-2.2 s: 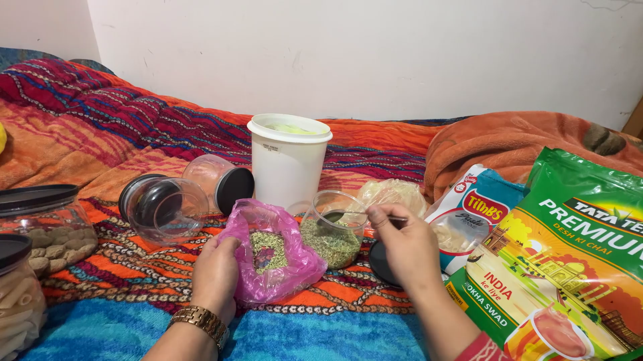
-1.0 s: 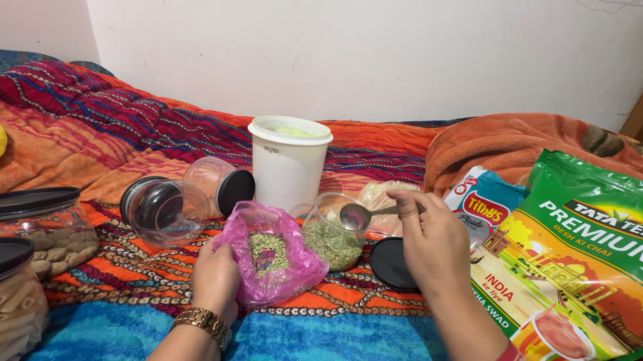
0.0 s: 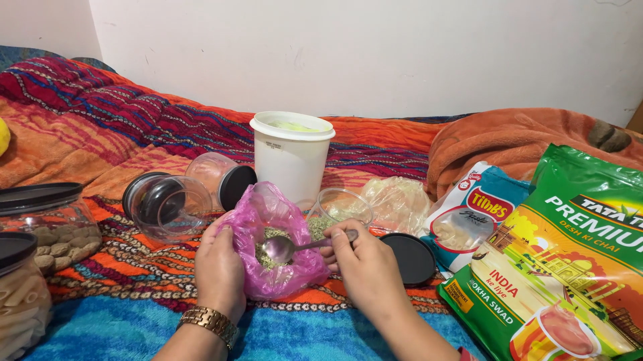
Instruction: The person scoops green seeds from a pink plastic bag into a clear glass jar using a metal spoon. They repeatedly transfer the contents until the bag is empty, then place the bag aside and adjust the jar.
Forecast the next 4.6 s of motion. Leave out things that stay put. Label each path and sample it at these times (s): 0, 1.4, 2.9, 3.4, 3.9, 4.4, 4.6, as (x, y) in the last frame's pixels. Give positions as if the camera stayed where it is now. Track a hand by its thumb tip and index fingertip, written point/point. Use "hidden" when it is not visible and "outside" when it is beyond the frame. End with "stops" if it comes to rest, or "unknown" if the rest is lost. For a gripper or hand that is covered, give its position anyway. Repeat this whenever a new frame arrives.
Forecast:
metal spoon: (309, 245) (390, 200) (316, 253) (331, 234) (326, 234) (363, 211) (390, 201)
right hand: (336, 231)/(324, 240) (421, 190)/(411, 197) (346, 226)/(337, 242) (369, 213)/(357, 225) (360, 219)/(348, 227) (406, 199)/(393, 206) (436, 192)/(426, 200)

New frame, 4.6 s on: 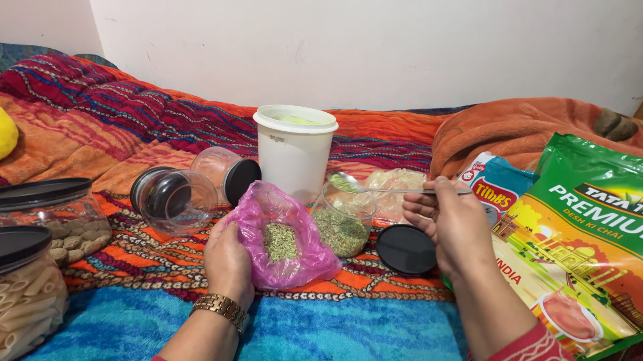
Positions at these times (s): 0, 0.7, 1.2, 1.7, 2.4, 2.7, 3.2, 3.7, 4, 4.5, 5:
metal spoon: (394, 191) (384, 188) (323, 249) (325, 265) (325, 265) (325, 265) (325, 265) (316, 240) (313, 237) (323, 239) (329, 232)
left hand: (235, 227)/(241, 212) (236, 228)/(241, 210) (237, 228)/(243, 210) (237, 223)/(238, 209) (235, 227)/(242, 212) (233, 227)/(241, 211) (234, 229)/(246, 214) (233, 239)/(221, 233) (243, 234)/(248, 236) (244, 234)/(254, 229) (244, 233)/(256, 231)
right hand: (439, 181)/(429, 188) (412, 183)/(402, 185) (345, 247)/(346, 246) (377, 273)/(379, 258) (390, 273)/(389, 268) (374, 209)/(373, 205) (380, 307)/(366, 270) (333, 231)/(324, 242) (325, 236)/(319, 240) (345, 222)/(333, 234) (358, 214)/(343, 226)

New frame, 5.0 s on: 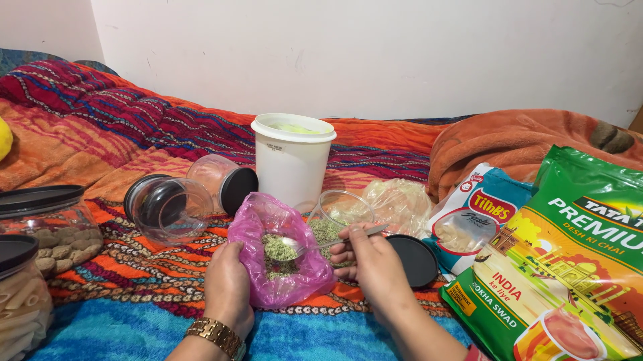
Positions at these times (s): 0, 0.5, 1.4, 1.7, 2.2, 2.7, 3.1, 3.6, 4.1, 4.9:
metal spoon: (325, 244) (371, 214) (364, 226) (360, 217) (359, 226) (362, 232) (361, 238) (334, 215) (334, 215) (377, 208)
clear jar of green seeds: (340, 222) (340, 222) (340, 222) (340, 222) (340, 222) (340, 222) (340, 222) (356, 241) (353, 240) (345, 232)
left hand: (239, 245)/(251, 242) (247, 244)/(246, 241) (239, 244)/(249, 246) (240, 244)/(249, 246) (239, 244)/(249, 245) (240, 246)/(246, 252) (240, 246)/(246, 252) (250, 237)/(255, 239) (273, 230)/(279, 223) (270, 254)/(254, 246)
right hand: (355, 226)/(339, 238) (410, 201)/(391, 208) (372, 223)/(366, 227) (369, 221)/(364, 225) (374, 218)/(364, 223) (366, 232)/(362, 225) (360, 241)/(366, 241) (361, 246)/(380, 221) (349, 231)/(356, 206) (362, 197)/(363, 203)

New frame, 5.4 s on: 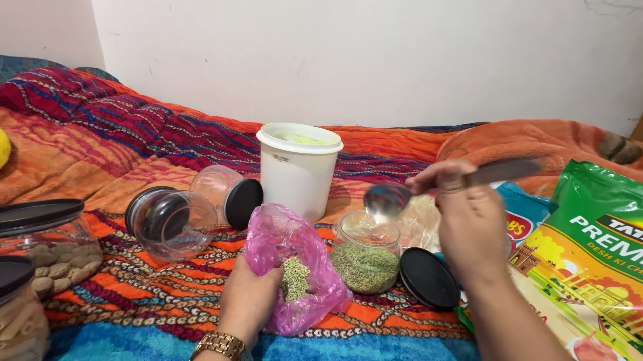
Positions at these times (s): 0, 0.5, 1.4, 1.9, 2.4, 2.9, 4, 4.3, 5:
metal spoon: (440, 183) (330, 266) (404, 265) (336, 251) (340, 269) (363, 243) (407, 225) (392, 226) (404, 208)
left hand: (277, 271)/(263, 260) (277, 272)/(264, 255) (275, 271)/(264, 246) (272, 277)/(268, 242) (281, 266)/(268, 239) (268, 260)/(272, 246) (275, 263)/(274, 247) (274, 265)/(275, 252) (267, 271)/(275, 262)
right hand: (447, 164)/(417, 181) (327, 282)/(334, 280) (448, 190)/(422, 235) (352, 246)/(347, 247) (378, 239)/(365, 252) (418, 223)/(404, 227) (436, 204)/(422, 216) (414, 222)/(405, 220) (446, 191)/(431, 198)

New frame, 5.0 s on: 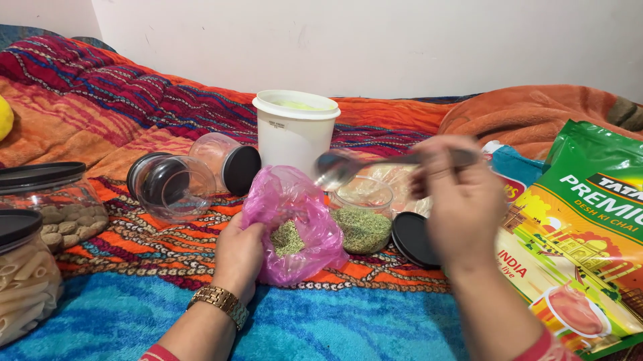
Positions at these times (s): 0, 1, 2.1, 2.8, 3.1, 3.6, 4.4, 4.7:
metal spoon: (390, 160) (346, 218) (391, 195) (406, 170) (329, 204) (327, 204) (343, 219) (366, 198)
left hand: (263, 230)/(271, 223) (259, 224)/(270, 214) (258, 226)/(269, 219) (260, 227)/(271, 219) (265, 223)/(276, 208) (271, 222)/(280, 195) (259, 218)/(268, 198) (248, 219)/(260, 208)
right hand: (432, 144)/(419, 153) (384, 198)/(374, 202) (413, 169)/(403, 183) (447, 145)/(429, 160) (345, 190)/(340, 189) (338, 196)/(333, 199) (382, 188)/(364, 205) (410, 182)/(397, 188)

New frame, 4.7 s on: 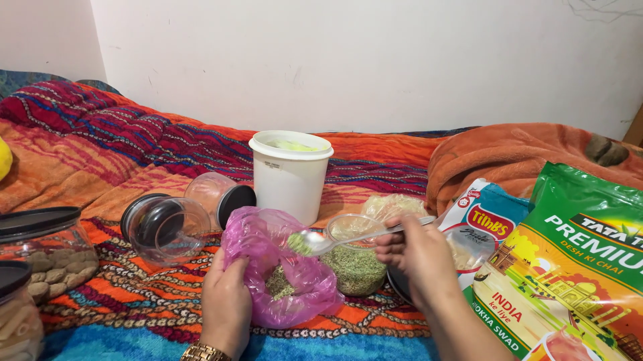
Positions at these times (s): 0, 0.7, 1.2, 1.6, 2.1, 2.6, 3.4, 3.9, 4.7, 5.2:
metal spoon: (360, 237) (382, 222) (383, 208) (310, 267) (328, 262) (370, 228) (389, 225) (372, 236) (302, 262) (318, 267)
left hand: (243, 260)/(255, 249) (243, 260)/(255, 246) (245, 259)/(257, 250) (248, 260)/(261, 243) (243, 261)/(250, 235) (238, 262)/(250, 252) (239, 266)/(250, 264) (239, 267)/(249, 266) (243, 260)/(254, 241) (242, 261)/(255, 252)
right hand: (401, 220)/(389, 226) (397, 209)/(392, 218) (407, 193)/(401, 209) (317, 252)/(322, 254) (357, 239)/(350, 250) (405, 216)/(397, 223) (402, 210)/(397, 218) (385, 225)/(384, 232) (310, 264)/(305, 258) (349, 244)/(335, 255)

